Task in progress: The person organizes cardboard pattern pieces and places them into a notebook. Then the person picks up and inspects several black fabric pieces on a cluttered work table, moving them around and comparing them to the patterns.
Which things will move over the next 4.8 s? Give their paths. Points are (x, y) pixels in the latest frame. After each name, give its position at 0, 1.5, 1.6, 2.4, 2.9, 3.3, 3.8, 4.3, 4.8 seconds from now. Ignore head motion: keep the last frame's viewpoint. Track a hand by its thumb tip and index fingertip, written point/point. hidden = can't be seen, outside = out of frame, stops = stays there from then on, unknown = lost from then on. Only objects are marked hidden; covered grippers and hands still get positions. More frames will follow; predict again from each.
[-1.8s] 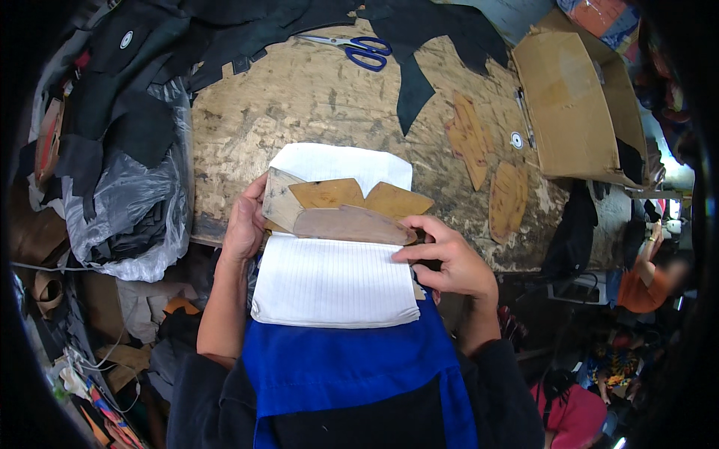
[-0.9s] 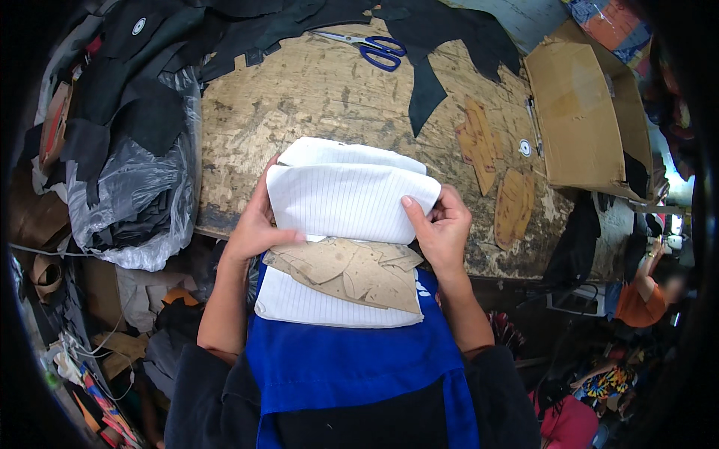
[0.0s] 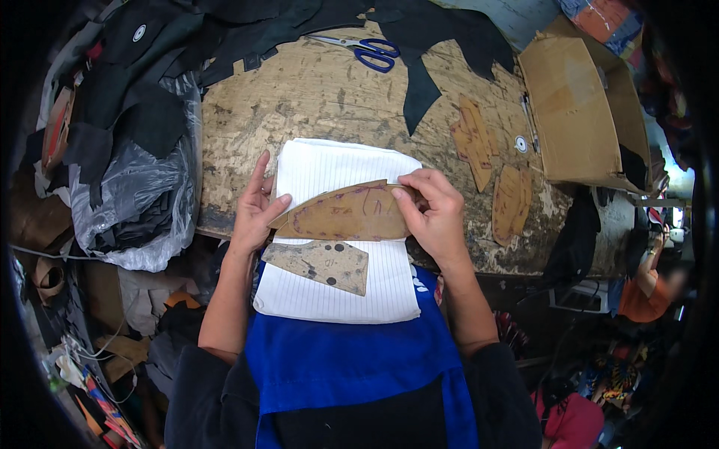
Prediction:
orange-covered lined notebook: (340, 239) (345, 218) (337, 200) (320, 181) (324, 184) stops
long curved cardboard pattern: hidden hidden hidden hidden (336, 156) (336, 156) (346, 161) (422, 143) (424, 100)
brown cardboard pattern with red markings: (343, 212) (343, 194) (357, 164) hidden hidden (333, 129) hidden hidden hidden
left hand: (289, 199)/(270, 155) (282, 213)/(292, 191) (253, 193)/(278, 185) (218, 158)/(253, 139) (219, 162)/(248, 147) (218, 160)/(270, 149) (273, 156)/(274, 154) (269, 155)/(269, 151) (260, 182)/(264, 172)
right hand: (401, 193)/(404, 182) (407, 242)/(405, 235) (402, 215)/(403, 214) (378, 201)/(391, 162) (376, 210)/(389, 198) (380, 213)/(373, 193) (411, 212)/(403, 181) (472, 192)/(468, 180) (468, 163)/(477, 140)

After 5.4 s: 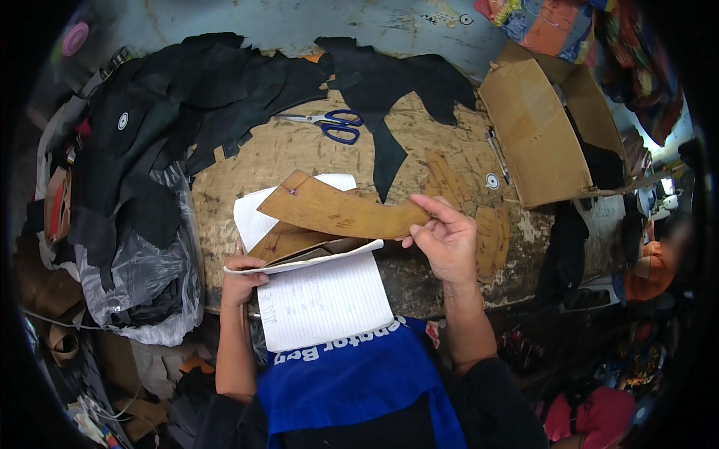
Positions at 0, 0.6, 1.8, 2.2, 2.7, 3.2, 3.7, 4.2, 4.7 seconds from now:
orange-covered lined notebook: (312, 267) (314, 262) (322, 249) (447, 100) (452, 91) stops
long curved cardboard pattern: (340, 211) (452, 195) stops
left hand: (270, 282)/(261, 264) (269, 238)/(246, 218) (287, 258)/(281, 226) (283, 242)/(267, 225) (282, 237)/(272, 224) (284, 234)/(275, 223) (287, 231)/(278, 221) (289, 232)/(278, 223) (205, 280)/(198, 279)
right hand: (412, 227)/(410, 194) (460, 275)/(481, 238) (364, 260)/(357, 235) (462, 124)/(460, 120) (462, 136)/(465, 140) (426, 336)/(418, 330) (432, 339)/(425, 336) (426, 333)/(420, 330) (444, 336)/(441, 335)

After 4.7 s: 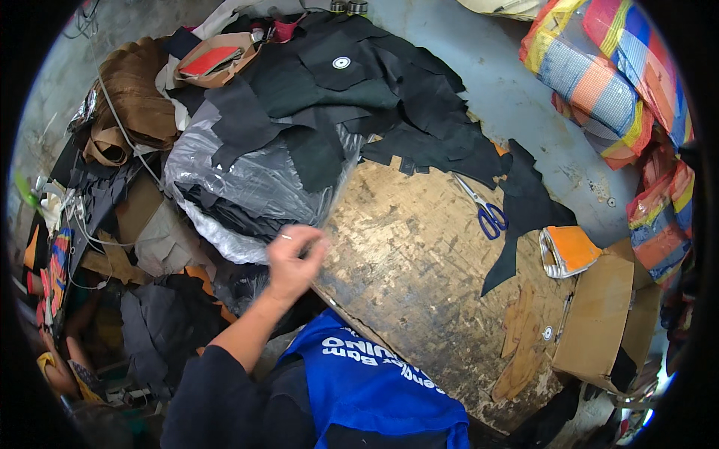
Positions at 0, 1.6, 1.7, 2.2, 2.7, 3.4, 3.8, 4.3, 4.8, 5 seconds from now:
long black leather piece: hidden (226, 179) (226, 179) (218, 180) (229, 147) (280, 253) (365, 302) (483, 262) (463, 259) (467, 257)
notched black leather piece: hidden hidden hidden hidden hidden (278, 214) (342, 227) (468, 190) stops
clear plastic bag of leather scraps: (245, 193) (243, 202) (243, 200) (243, 189) (239, 187) (240, 179) stops
left hand: (324, 243)/(319, 238) (211, 108)/(219, 108) (181, 126)/(185, 124) (194, 171)/(192, 163) (199, 179)/(204, 178) (246, 226)/(262, 224) (290, 212)/(320, 209) (374, 127)/(412, 152) (448, 283)/(466, 230) (450, 325)/(475, 289)
right hand: (427, 419)/(424, 416) (230, 171)/(218, 135) (231, 161)/(216, 137) (213, 170)/(192, 139) (228, 144)/(224, 136) (369, 270)/(360, 284) (537, 417)/(501, 399) (575, 319)/(562, 295) (517, 301)/(529, 310) (525, 304)/(532, 301)

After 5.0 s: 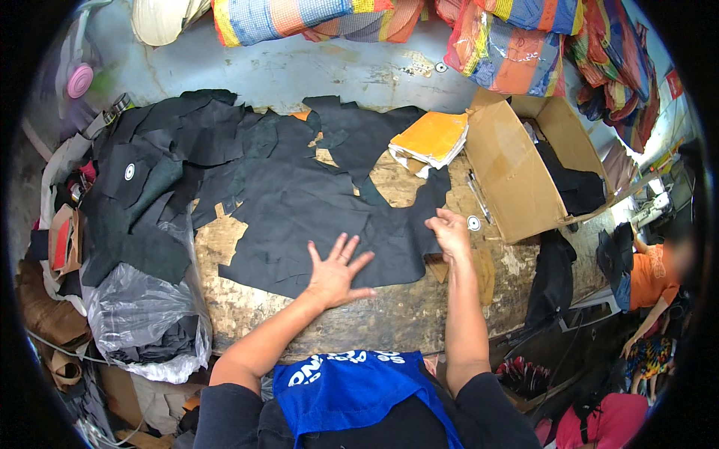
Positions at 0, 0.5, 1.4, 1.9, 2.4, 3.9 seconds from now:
long black leather piece: (343, 227) (356, 231) (415, 112) (371, 253) (323, 299) (363, 274)
notched black leather piece: (270, 180) (251, 195) (250, 223) (261, 213) stops
left hand: (371, 296)/(366, 249) (283, 207)/(263, 194) (365, 280)/(368, 256) (285, 239)/(303, 233) (200, 271)/(232, 257) (275, 314)/(273, 285)
right hand: (425, 222)/(433, 211) (430, 217)/(433, 211) (544, 33)/(512, 15) (519, 238)/(513, 217) (451, 300)/(456, 293) (324, 311)/(318, 286)

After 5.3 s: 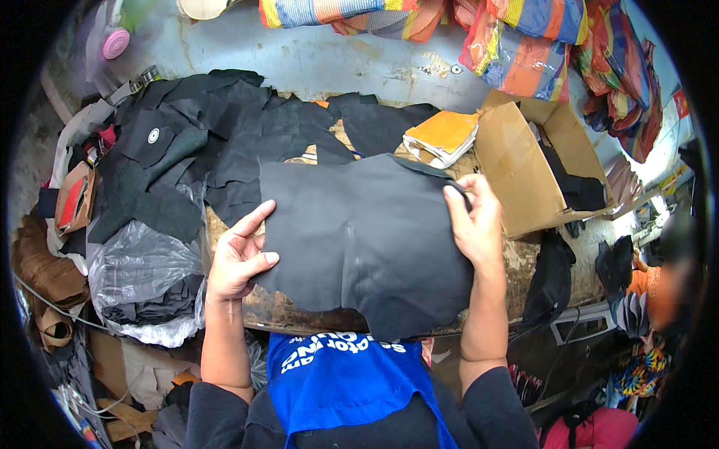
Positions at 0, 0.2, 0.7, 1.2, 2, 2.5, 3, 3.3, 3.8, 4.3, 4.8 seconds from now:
long black leather piece: (365, 241) (366, 260) (368, 254) (364, 250) (368, 244) (355, 251) (347, 249) (356, 216) (350, 219) (317, 276) (321, 269)
clear pen: (466, 187) (466, 187) (466, 187) (468, 173) (339, 227) (382, 236) (374, 235) (440, 215) (485, 225) (430, 261) (452, 246)
left hand: (277, 262)/(271, 207) (270, 275)/(270, 237) (280, 259)/(278, 230) (286, 260)/(287, 237) (286, 261)/(287, 241) (274, 266)/(274, 243) (273, 272)/(274, 231) (281, 257)/(276, 201) (217, 239)/(212, 169) (212, 236)/(200, 210) (211, 248)/(200, 236)
right hand: (445, 189)/(451, 190) (388, 221)/(398, 218) (406, 203)/(413, 198) (467, 200)/(468, 199) (335, 251)/(339, 252) (391, 225)/(401, 213) (386, 225)/(400, 216) (447, 204)/(459, 194) (459, 206)/(472, 189) (415, 261)/(437, 247) (440, 233)/(450, 232)

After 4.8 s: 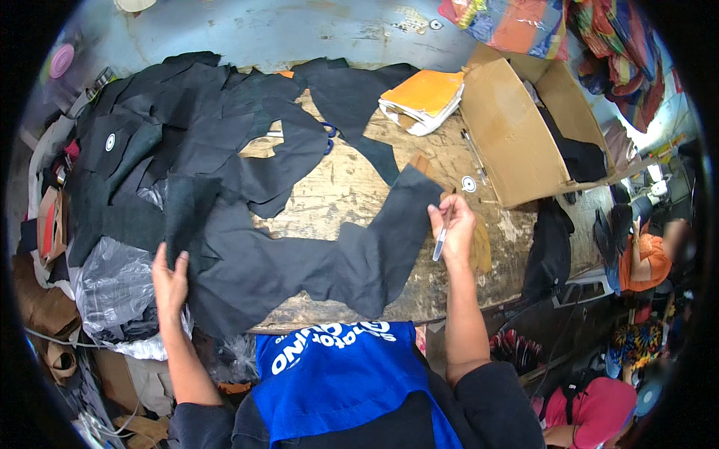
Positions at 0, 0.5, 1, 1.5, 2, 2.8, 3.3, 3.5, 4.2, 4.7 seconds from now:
long black leather piece: (294, 264) (244, 242) (266, 240) (265, 236) (264, 210) stops
clear pen: (442, 236) (472, 266) (376, 288) (385, 262) (466, 330) hidden hidden hidden (484, 349) (491, 281)
left hand: (181, 251)/(169, 240) (98, 129)/(95, 112) (348, 292)/(340, 258) (268, 257)/(253, 232) (251, 229)/(236, 204) (226, 240)/(212, 226) (226, 239)/(209, 223) (226, 237)/(208, 222) (338, 280)/(329, 247) (342, 312)/(331, 277)
right hand: (428, 207)/(439, 207) (426, 220)/(444, 216) (361, 273)/(363, 268) (380, 246)/(383, 231) (477, 293)/(472, 285) (435, 294)/(425, 294) (428, 284)/(420, 284) (428, 287)/(421, 287) (495, 324)/(492, 328) (484, 266)/(500, 257)

